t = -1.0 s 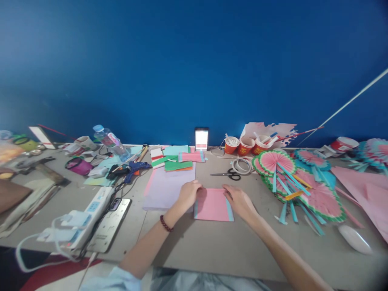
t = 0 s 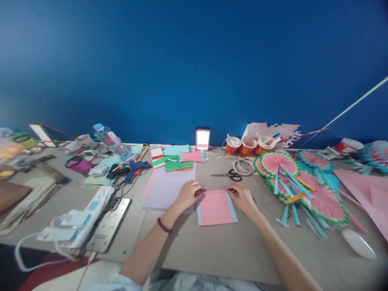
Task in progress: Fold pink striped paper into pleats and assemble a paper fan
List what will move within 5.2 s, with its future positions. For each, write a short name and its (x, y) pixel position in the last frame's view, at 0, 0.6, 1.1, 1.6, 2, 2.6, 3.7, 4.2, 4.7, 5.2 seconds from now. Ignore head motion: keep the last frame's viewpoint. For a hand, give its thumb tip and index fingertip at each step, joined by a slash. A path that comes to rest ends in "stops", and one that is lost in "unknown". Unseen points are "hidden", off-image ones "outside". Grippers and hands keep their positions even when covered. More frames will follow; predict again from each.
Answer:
pink paper with blue striped edges: (216, 208) (224, 218) (220, 220) (218, 222) (216, 223) (214, 225) (216, 225) (218, 212) (209, 212) (213, 219)
left hand: (205, 194)/(204, 193) (216, 204)/(217, 203) (215, 197)/(217, 200) (216, 196)/(218, 198) (215, 196)/(216, 200) (215, 197)/(215, 200) (216, 198)/(218, 203) (211, 200)/(212, 196) (205, 192)/(204, 192) (212, 196)/(208, 187)
right hand: (229, 191)/(226, 192) (226, 190)/(226, 187) (223, 194)/(222, 192) (221, 196)/(222, 198) (219, 195)/(222, 201) (219, 196)/(221, 201) (219, 196)/(221, 198) (228, 189)/(228, 190) (226, 196)/(223, 195) (217, 203)/(220, 205)

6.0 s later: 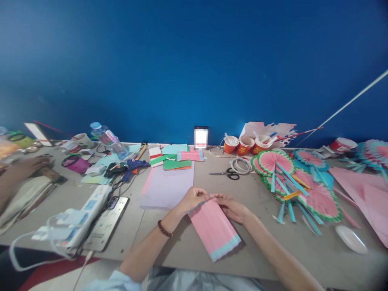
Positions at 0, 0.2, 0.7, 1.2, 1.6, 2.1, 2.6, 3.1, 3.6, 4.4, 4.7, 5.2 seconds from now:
pink paper with blue striped edges: (213, 226) (215, 228) (215, 226) (213, 224) (212, 224) (212, 224) (210, 220) (212, 223) (213, 228) (205, 208) (206, 199) (212, 199)
left hand: (214, 196)/(207, 202) (214, 195)/(207, 202) (215, 194)/(209, 200) (213, 195)/(209, 201) (213, 195)/(209, 200) (212, 195)/(209, 202) (211, 200)/(214, 203) (215, 202)/(216, 205) (213, 195)/(211, 200) (199, 182)/(197, 185) (196, 179)/(193, 183) (198, 182)/(196, 179)
right hand: (215, 200)/(213, 199) (215, 199)/(214, 199) (214, 198)/(214, 198) (214, 199)/(215, 198) (213, 199)/(213, 197) (214, 196)/(214, 198) (218, 202)/(218, 201) (219, 203)/(219, 203) (214, 198)/(215, 198) (215, 199)/(214, 196) (224, 190)/(223, 188) (229, 186)/(227, 183)

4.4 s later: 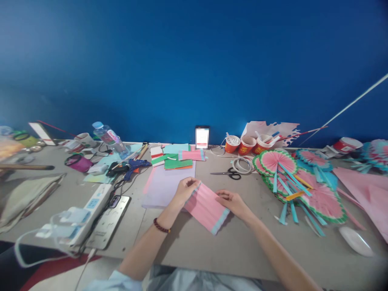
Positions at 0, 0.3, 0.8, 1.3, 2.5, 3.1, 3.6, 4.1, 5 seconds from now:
pink paper with blue striped edges: (207, 208) (208, 198) (213, 198) (217, 200) (219, 204) (218, 203) (216, 202) (217, 212) (210, 222)
left hand: (201, 182)/(198, 185) (197, 179)/(194, 183) (199, 182)/(197, 179) (201, 184)/(199, 179) (205, 192)/(204, 193) (204, 189)/(202, 195) (203, 186)/(202, 193) (207, 197)/(207, 201) (213, 199)/(214, 197)
right hand: (216, 199)/(216, 195) (226, 189)/(224, 187) (230, 185)/(228, 183) (233, 185)/(230, 181) (231, 185)/(229, 182) (231, 186)/(228, 182) (230, 185)/(229, 184) (227, 188)/(226, 189) (217, 195)/(217, 195)

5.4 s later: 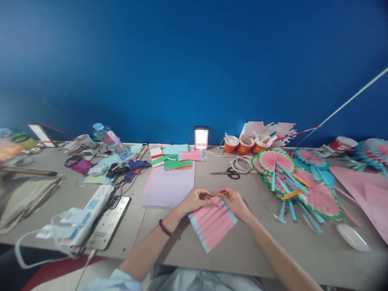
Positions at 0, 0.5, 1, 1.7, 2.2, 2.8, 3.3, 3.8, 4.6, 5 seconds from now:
right hand: (219, 194)/(218, 196) (219, 191)/(219, 188) (220, 192)/(219, 192) (219, 194)/(217, 197) (220, 194)/(216, 197) (216, 197)/(214, 198) (215, 198)/(214, 199) stops

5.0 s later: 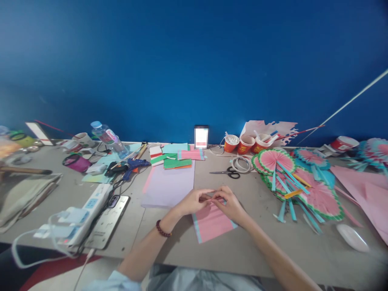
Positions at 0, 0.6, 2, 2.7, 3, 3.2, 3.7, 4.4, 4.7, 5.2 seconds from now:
left hand: (213, 203)/(217, 191) (210, 199)/(213, 189) (213, 196)/(215, 197) (215, 196)/(215, 195) (214, 196)/(216, 198) (214, 197)/(215, 198) (214, 196)/(214, 203) (214, 195)/(215, 197) stops
right hand: (213, 199)/(212, 201) (217, 193)/(216, 191) (218, 193)/(218, 192) (218, 192)/(216, 194) (218, 191)/(219, 194) (217, 192)/(218, 195) (217, 192)/(219, 195) (217, 192)/(218, 189) (217, 195)/(216, 193) (217, 195)/(215, 192)

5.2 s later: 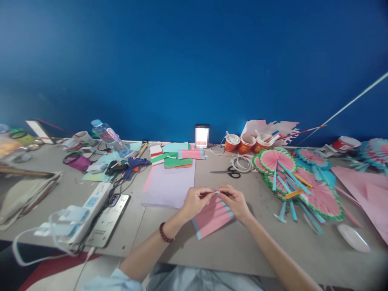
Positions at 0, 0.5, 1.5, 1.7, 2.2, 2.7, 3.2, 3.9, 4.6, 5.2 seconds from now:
pink paper with blue striped edges: (213, 214) (220, 210) (208, 217) (213, 209) (217, 203) (213, 201) (213, 203) (214, 200) (211, 200) (211, 214)
left hand: (214, 194)/(216, 197) (212, 191)/(215, 192) (209, 186)/(209, 185) (206, 190)/(206, 192) (201, 192)/(203, 191) (199, 186)/(199, 189) (199, 187)/(199, 190) (201, 189)/(200, 188) (199, 185)/(197, 186) (208, 196)/(208, 195)
right hand: (218, 194)/(216, 192) (218, 195)/(217, 189) (212, 188)/(213, 187) (221, 184)/(222, 184) (228, 182)/(233, 185) (228, 184)/(230, 185) (227, 185)/(230, 187) (228, 184)/(230, 185) (227, 187)/(228, 186) (222, 194)/(222, 194)

